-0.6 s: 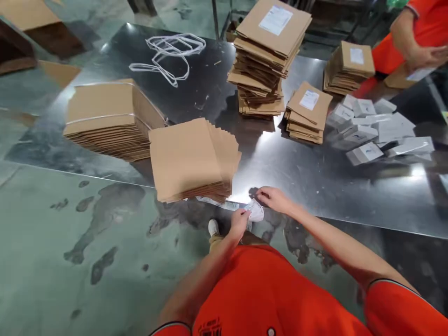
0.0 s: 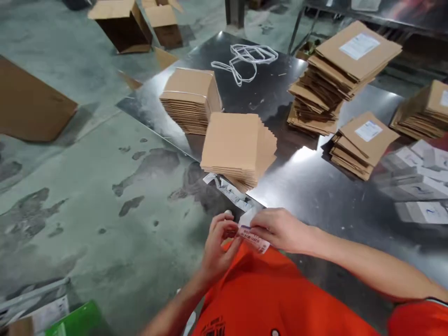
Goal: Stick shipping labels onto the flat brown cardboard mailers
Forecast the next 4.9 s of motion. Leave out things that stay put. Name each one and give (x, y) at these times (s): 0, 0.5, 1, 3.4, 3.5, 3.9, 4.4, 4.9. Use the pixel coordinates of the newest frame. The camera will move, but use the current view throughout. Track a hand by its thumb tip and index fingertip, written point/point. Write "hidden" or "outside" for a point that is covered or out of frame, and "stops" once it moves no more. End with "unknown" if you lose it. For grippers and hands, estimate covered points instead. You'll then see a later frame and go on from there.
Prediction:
strip of shipping labels: (253, 235) (231, 206) (224, 173) (204, 137) (194, 129) (217, 159) (230, 175) (245, 212)
brown cardboard mailer: (231, 142) (231, 142) (231, 142) (231, 142) (231, 142) (231, 142) (252, 151) (416, 128)
left hand: (241, 237)/(239, 225) (227, 224)/(226, 220) (221, 182)/(221, 187) (202, 124)/(205, 127) (186, 124)/(188, 126) (207, 161)/(210, 168) (225, 170)/(227, 173) (237, 216)/(235, 220)
right hand: (251, 230)/(256, 236) (240, 170)/(244, 178) (229, 131)/(231, 122) (269, 119)/(274, 108) (238, 130)/(245, 117) (234, 146)/(236, 133) (273, 162)/(282, 151) (446, 145)/outside

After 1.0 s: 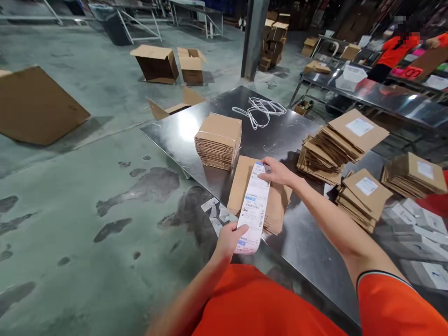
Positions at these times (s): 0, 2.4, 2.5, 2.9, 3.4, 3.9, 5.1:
strip of shipping labels: (252, 217) (231, 176) (226, 170) (249, 202) (263, 221) (276, 265) (278, 242)
brown cardboard mailer: (256, 192) (256, 192) (256, 192) (256, 192) (280, 197) (415, 196) (374, 195)
left hand: (251, 226)/(248, 231) (231, 164)/(232, 166) (222, 165)/(222, 166) (243, 205)/(241, 211) (262, 218)/(258, 218) (272, 270)/(264, 272) (278, 251)/(269, 247)
right hand: (259, 176)/(260, 168) (299, 173)/(300, 163) (268, 176)/(272, 165) (262, 191)/(264, 178) (302, 212)/(307, 202) (444, 216)/outside (294, 197)/(296, 199)

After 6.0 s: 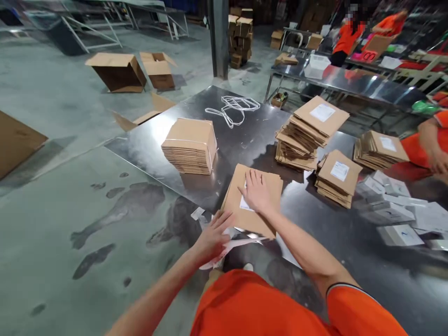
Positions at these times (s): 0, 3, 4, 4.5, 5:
strip of shipping labels: (227, 249) (252, 263) (241, 253) (237, 250) (251, 231)
brown cardboard mailer: hidden (259, 201) (259, 201) (259, 201) (272, 204)
right hand: (241, 189)/(244, 176) (249, 252)/(250, 254) (260, 193)/(262, 177) (252, 202)/(249, 188) (289, 219)/(288, 215)

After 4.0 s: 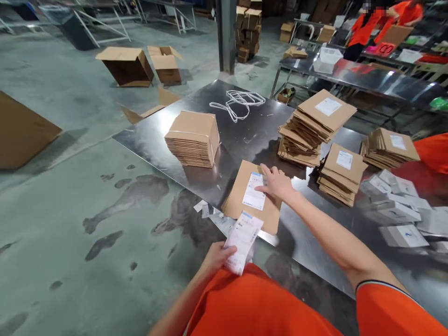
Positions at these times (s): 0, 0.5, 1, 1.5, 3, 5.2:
strip of shipping labels: (238, 242) (235, 240) (248, 222) (251, 223) (248, 251) (259, 241)
brown cardboard mailer: (254, 196) (254, 196) (270, 197) (382, 169) (341, 163) hidden
right hand: (260, 186)/(262, 171) (251, 195)/(249, 181) (287, 212)/(287, 209) (335, 172)/(342, 157) (259, 181)/(260, 171) (263, 234)/(263, 238)

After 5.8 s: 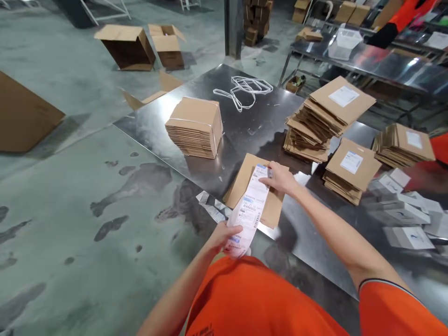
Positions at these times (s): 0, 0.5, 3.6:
strip of shipping labels: (245, 220) (251, 255) (254, 242)
left hand: (244, 229)/(243, 229) (229, 239)/(232, 241) (255, 237)/(244, 244)
right hand: (262, 179)/(266, 170) (255, 180)/(257, 168) (256, 243)/(257, 245)

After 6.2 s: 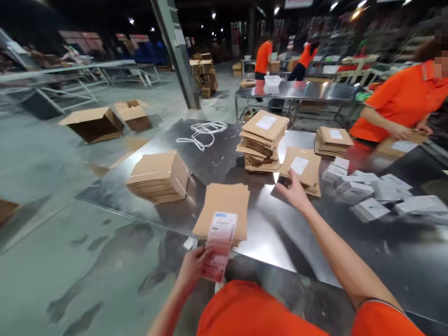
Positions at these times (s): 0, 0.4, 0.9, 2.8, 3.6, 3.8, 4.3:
strip of shipping labels: (219, 245) (223, 265) (221, 236) (222, 237) (220, 237) (218, 237) (201, 267)
left hand: (215, 246)/(216, 251) (221, 260)/(222, 243) (219, 245)/(219, 248) (219, 247)/(221, 251) (215, 249)/(214, 251) (210, 251)/(210, 254) (201, 277)/(198, 289)
right hand: (263, 195)/(268, 174) (224, 244)/(227, 247) (227, 201)/(229, 195) (235, 210)/(233, 205) (228, 204)/(231, 204) (229, 204)/(232, 196) (227, 202)/(227, 193)

